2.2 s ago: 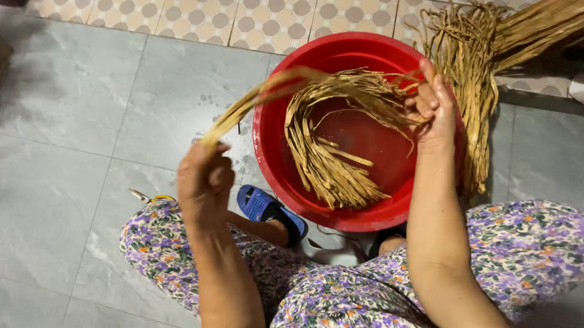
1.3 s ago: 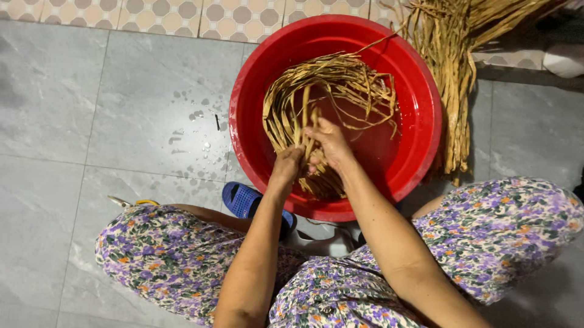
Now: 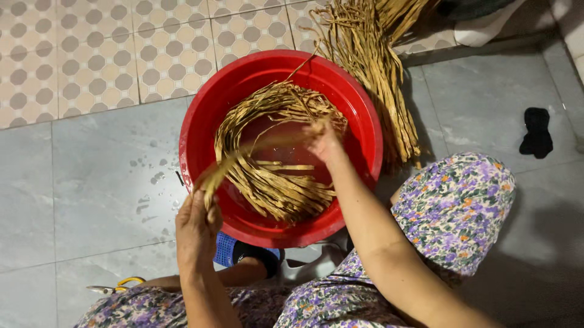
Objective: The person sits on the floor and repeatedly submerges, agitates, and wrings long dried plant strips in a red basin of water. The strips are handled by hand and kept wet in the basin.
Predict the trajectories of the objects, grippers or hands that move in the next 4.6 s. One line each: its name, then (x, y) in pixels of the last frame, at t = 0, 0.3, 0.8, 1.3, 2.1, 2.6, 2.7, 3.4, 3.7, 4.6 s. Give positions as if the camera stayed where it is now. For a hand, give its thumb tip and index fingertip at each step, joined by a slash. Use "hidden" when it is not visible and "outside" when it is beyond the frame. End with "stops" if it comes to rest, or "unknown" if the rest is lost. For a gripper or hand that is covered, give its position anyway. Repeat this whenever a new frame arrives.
small bunch of dried plant strips: (255, 146) (249, 144) (262, 139) (280, 137) (292, 168) (233, 120) (238, 127) (280, 105) (274, 119) (190, 130)
left hand: (203, 194)/(217, 186) (261, 188)/(268, 190) (214, 194)/(228, 191) (294, 190)/(299, 199) (258, 200)/(270, 210) (266, 180)/(262, 168) (291, 187)/(283, 168) (282, 175)/(274, 161) (280, 171)/(279, 165) (202, 179)/(206, 170)
right hand: (326, 115)/(311, 124) (247, 169)/(245, 169) (337, 109)/(318, 115) (285, 156)/(282, 153) (313, 123)/(309, 126) (261, 151)/(257, 160) (268, 154)/(266, 152) (283, 151)/(279, 151) (271, 156)/(266, 158) (301, 118)/(300, 128)

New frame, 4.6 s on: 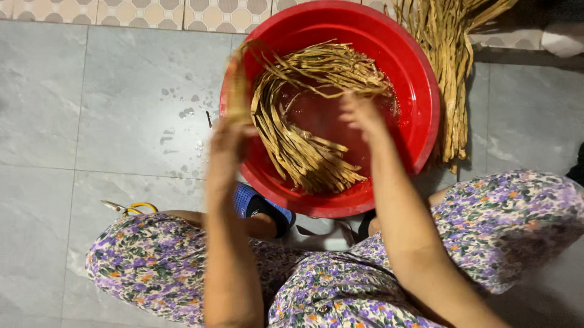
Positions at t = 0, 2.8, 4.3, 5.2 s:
small bunch of dried plant strips: (239, 73) (554, 32) hidden hidden
left hand: (239, 128)/(244, 119) (274, 125)/(274, 119) (311, 166)/(308, 150) (313, 149)/(314, 138)
right hand: (349, 91)/(342, 101) (524, 22)/(522, 24) (372, 117)/(366, 118) (344, 118)/(340, 116)

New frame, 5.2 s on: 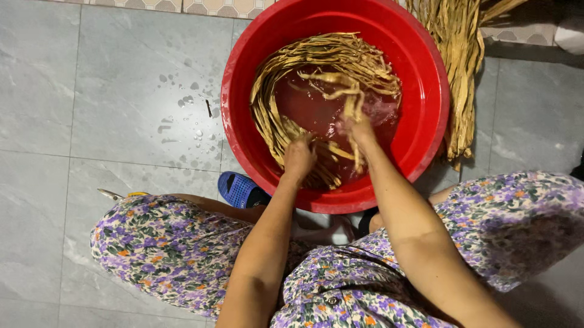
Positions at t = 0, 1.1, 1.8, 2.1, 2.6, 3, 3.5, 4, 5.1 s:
small bunch of dried plant strips: (352, 102) (358, 124) (340, 85) (328, 119) (329, 100) (282, 118) (300, 91) (292, 116) (312, 84)
left hand: (315, 142)/(316, 131) (338, 157)/(343, 166) (330, 151)/(333, 163) (272, 157)/(279, 166) (320, 158)/(323, 162) (226, 154)/(239, 154) (310, 152)/(311, 154) (232, 152)/(245, 148) (292, 124)/(295, 116)
right hand: (347, 111)/(344, 109) (376, 79)/(368, 76) (336, 103)/(331, 104) (400, 82)/(387, 85) (318, 111)/(315, 110) (401, 78)/(382, 78) (299, 115)/(291, 114) (400, 80)/(382, 85) (351, 96)/(346, 103)

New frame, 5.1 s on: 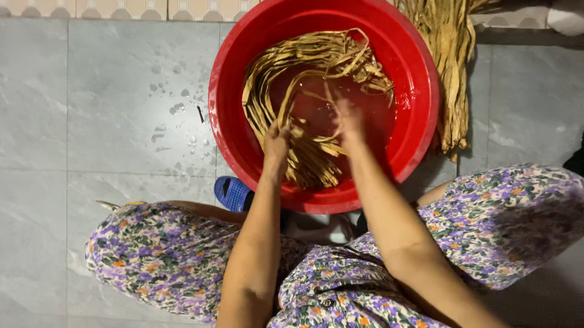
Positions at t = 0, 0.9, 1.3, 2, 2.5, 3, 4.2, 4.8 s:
small bunch of dried plant strips: (306, 82) (347, 111) (321, 92) outside (460, 26) hidden hidden hidden
small bunch of dried plant strips: hidden hidden hidden hidden hidden hidden (319, 94) (304, 90)
left hand: (287, 123)/(290, 115) (313, 141)/(315, 137) (298, 95)/(315, 96) (277, 94)/(286, 92) (284, 104)/(289, 99) (307, 136)/(305, 132) (294, 144)/(295, 132) (324, 145)/(316, 126)
right hand: (346, 92)/(342, 100) (352, 127)/(353, 129) (318, 131)/(317, 136) outside (465, 62)/(464, 69) (397, 57)/(394, 56) (323, 109)/(321, 110) (330, 107)/(332, 111)

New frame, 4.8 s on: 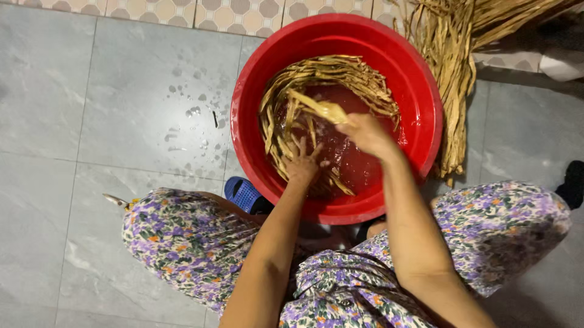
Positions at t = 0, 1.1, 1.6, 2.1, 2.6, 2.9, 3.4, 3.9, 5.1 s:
small bunch of dried plant strips: (315, 108) (330, 188) (431, 145) (538, 88) (378, 60) (368, 95) (367, 94) (366, 95) (356, 82)
left hand: (328, 161)/(321, 142) (322, 110)/(334, 81) (302, 96)/(293, 91) (293, 91)/(280, 83) (348, 186)/(350, 163) (314, 171)/(309, 164) (327, 145)/(323, 138) (335, 150)/(333, 152) (327, 137)/(332, 142)
right hand: (338, 125)/(339, 130) (341, 197)/(347, 201) (526, 199)/(487, 201) outside (384, 115)/(376, 112) (368, 141)/(370, 141) (344, 120)/(336, 120) (340, 117)/(331, 120) (341, 99)/(329, 97)

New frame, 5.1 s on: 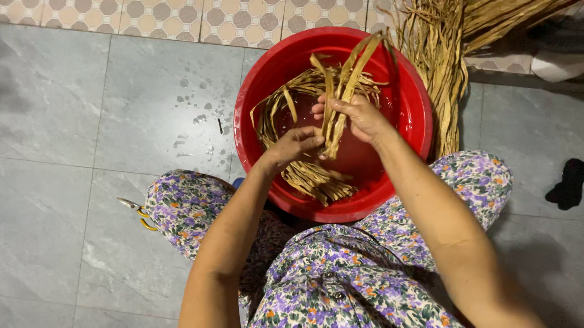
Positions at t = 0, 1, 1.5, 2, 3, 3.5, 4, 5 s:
small bunch of dried plant strips: (345, 87) (313, 148) (311, 96) (316, 143) (311, 98) (311, 102) (330, 139) (342, 148)
left hand: (321, 136)/(326, 141) (252, 182)/(259, 195) (306, 149)/(311, 161) (250, 186)/(262, 186) (304, 156)/(310, 163) (306, 155)/(312, 158) (286, 187)/(294, 193) (301, 192)/(305, 204)
right hand: (332, 102)/(322, 101) (390, 100)/(384, 95) (305, 122)/(302, 128) (391, 92)/(379, 91) (304, 127)/(295, 120) (307, 127)/(297, 116) (342, 109)/(344, 101) (353, 112)/(352, 109)

